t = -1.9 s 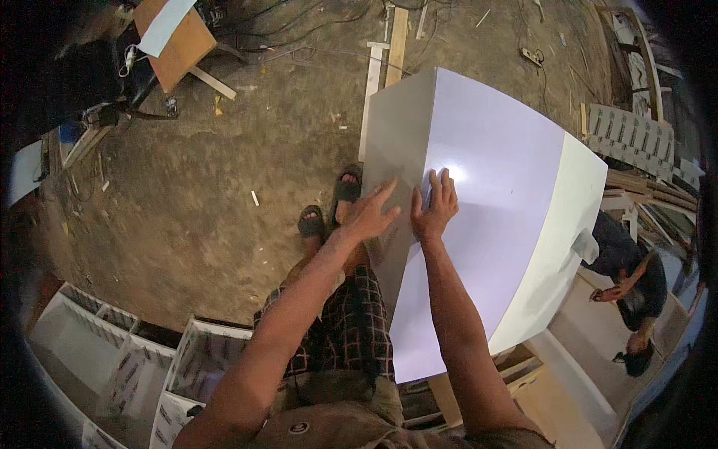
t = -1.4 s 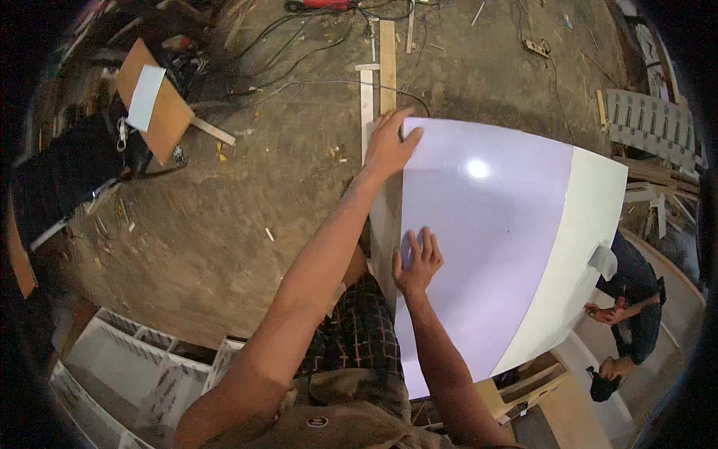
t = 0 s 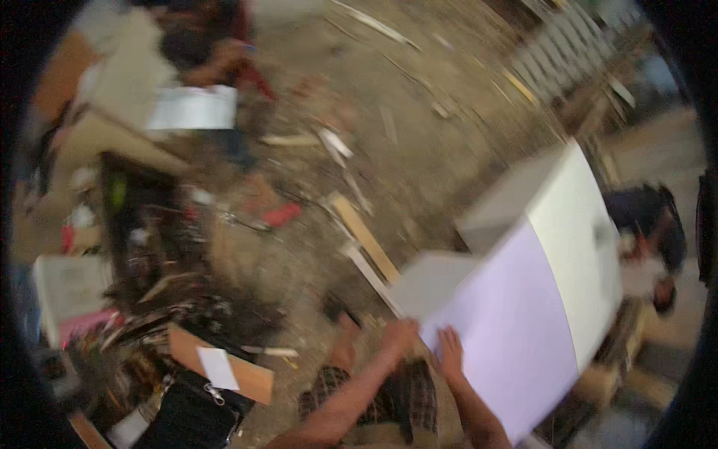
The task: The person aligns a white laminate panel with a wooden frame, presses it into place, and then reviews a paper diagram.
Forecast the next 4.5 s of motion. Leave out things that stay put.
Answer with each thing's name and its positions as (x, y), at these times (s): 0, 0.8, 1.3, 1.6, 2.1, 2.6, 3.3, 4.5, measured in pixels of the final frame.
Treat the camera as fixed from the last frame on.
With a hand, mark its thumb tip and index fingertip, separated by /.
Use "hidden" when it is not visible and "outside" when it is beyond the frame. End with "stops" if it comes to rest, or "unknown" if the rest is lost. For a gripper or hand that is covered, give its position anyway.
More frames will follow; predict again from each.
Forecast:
left hand: (413, 326)/(410, 326) (240, 363)/(240, 357) (266, 332)/(264, 323) (250, 328)/(250, 333) (291, 269)/(293, 270) (381, 140)/(373, 142) (403, 92)/(398, 94) (480, 76)/(478, 83)
right hand: (434, 350)/(441, 329) (406, 329)/(427, 303) (409, 332)/(430, 312) (408, 329)/(430, 310) (412, 333)/(420, 322) (494, 235)/(503, 233) (490, 189)/(490, 197) (494, 100)/(489, 104)

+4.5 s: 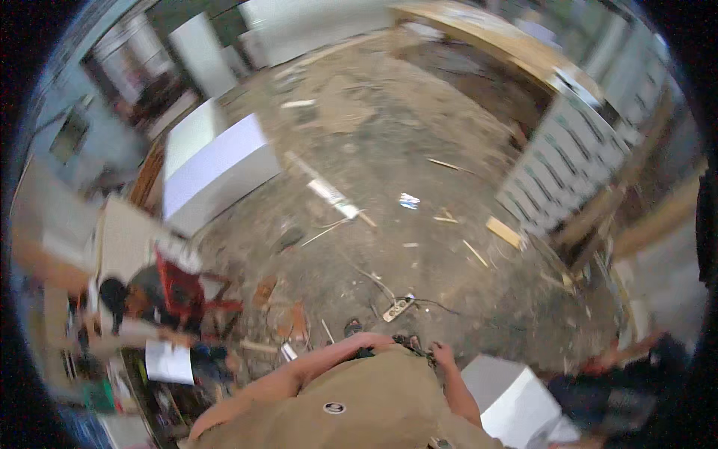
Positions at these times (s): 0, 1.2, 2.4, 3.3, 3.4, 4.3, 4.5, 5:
left hand: (392, 353)/(398, 349) (419, 331)/(423, 330) (408, 310)/(412, 313) (403, 317)/(407, 319) (404, 315)/(408, 318) (404, 312)/(408, 314) stops
right hand: (431, 344)/(430, 343) (461, 374)/(459, 375) (412, 373)/(407, 374) (399, 377)/(396, 377) (402, 373)/(399, 374) (401, 375)/(395, 377) (400, 374)/(395, 375) (404, 373)/(400, 373)

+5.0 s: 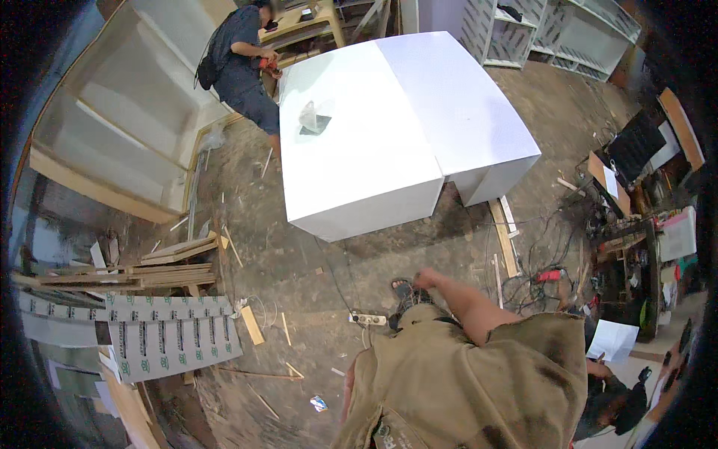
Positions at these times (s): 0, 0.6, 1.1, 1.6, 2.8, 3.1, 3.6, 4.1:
left hand: (375, 363)/(373, 356) (386, 347)/(382, 342) (378, 344)/(372, 340) (366, 404)/(370, 401) outside outside (244, 448)/(246, 448) (286, 398)/(289, 395)
right hand: (415, 284)/(418, 283) (419, 192)/(416, 190) (337, 315)/(340, 314) (340, 326)/(338, 321) (267, 403)/(269, 398) (291, 415)/(294, 411) (304, 425)/(309, 418) (375, 418)/(383, 416)

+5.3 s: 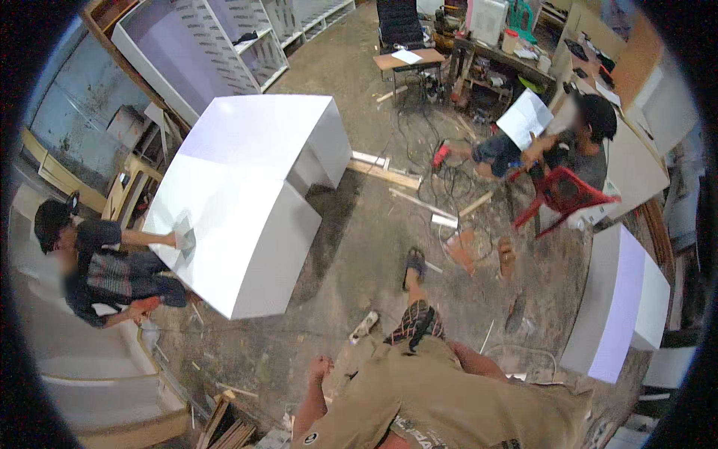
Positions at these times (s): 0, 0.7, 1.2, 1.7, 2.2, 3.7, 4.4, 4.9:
white paper sheet with handwritten list: (406, 56) (406, 56) (406, 56) (406, 56) (406, 56) (416, 45) (414, 25) (384, 25)
left hand: (327, 357)/(329, 362) (347, 197)/(346, 203) (310, 156)/(312, 161) (320, 146)/(320, 154) (337, 124)/(341, 127) (320, 99)/(320, 103) (379, 48)/(383, 43) (373, 34)/(378, 34)
right hand: (441, 345)/(442, 343) (432, 210)/(435, 218) (428, 186)/(431, 190) (408, 92)/(410, 95) (405, 69)/(406, 62) (437, 57)/(433, 57) (402, 33)/(405, 35) (398, 26)/(404, 26)

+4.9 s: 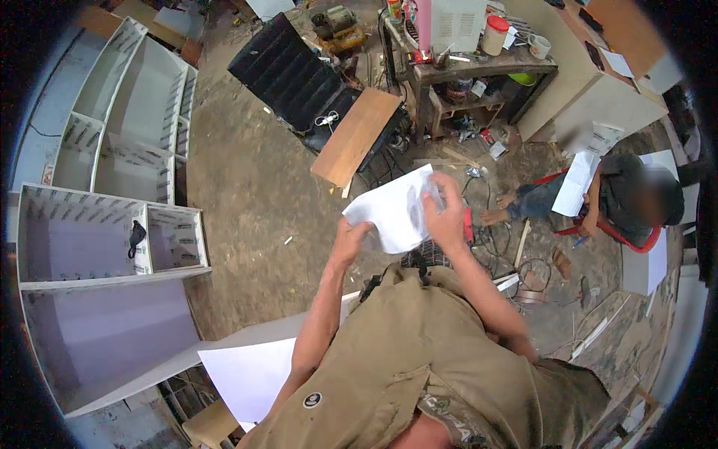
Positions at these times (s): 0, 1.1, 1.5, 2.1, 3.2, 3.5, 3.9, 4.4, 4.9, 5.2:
white paper sheet with handwritten list: (393, 210) (394, 226) (402, 222) (406, 212) (458, 210) (450, 214) (443, 210) (436, 207) (422, 192) (424, 187)
left hand: (370, 224)/(372, 211) (363, 230)/(367, 227) (372, 228)/(377, 226) (379, 218)/(381, 213) (415, 226)/(409, 216) (415, 219)/(414, 214) (409, 215)/(409, 208) (404, 214)/(404, 209) (394, 204)/(394, 200) (395, 201)/(394, 197)
right hand: (421, 197)/(427, 182) (432, 200)/(426, 201) (442, 198)/(432, 200) (443, 234)/(437, 229) (490, 196)/(477, 187) (495, 200)/(481, 187) (490, 207)/(475, 200) (477, 211)/(468, 208) (459, 221)/(449, 222) (454, 231)/(448, 228)

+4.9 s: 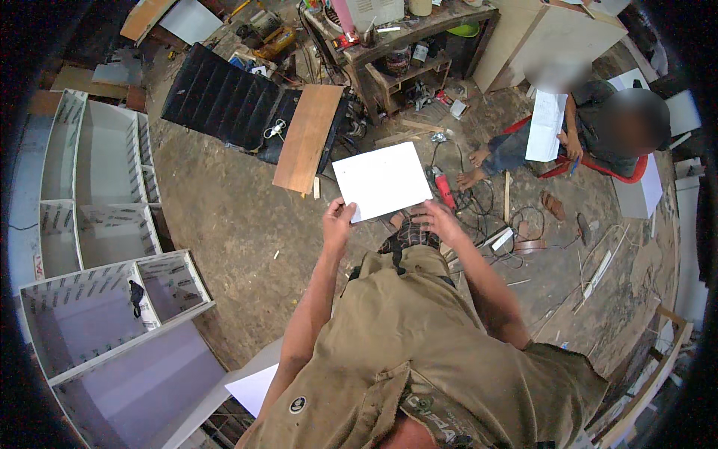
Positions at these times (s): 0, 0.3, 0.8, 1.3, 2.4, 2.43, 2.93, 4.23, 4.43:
white paper sheet with handwritten list: (381, 182) (382, 176) (383, 175) (348, 187) (305, 146) stops
white paper sheet with diagram: outside outside outside outside outside outside (508, 72) (478, 287) (475, 307)
left hand: (354, 204)/(353, 199) (355, 200)/(354, 196) (355, 199)/(355, 195) (327, 206)/(328, 202) (326, 223)/(328, 222) (327, 224)/(328, 224) (332, 193)/(335, 191) (451, 253)/(486, 244) (462, 274)/(498, 270)
right hand: (427, 202)/(418, 204) (425, 212)/(420, 210) (435, 225)/(436, 222) (443, 233)/(445, 236) (483, 135)/(526, 139) (482, 121)/(530, 127) (508, 112)/(521, 95) (476, 330)/(472, 306) (492, 345)/(489, 319)

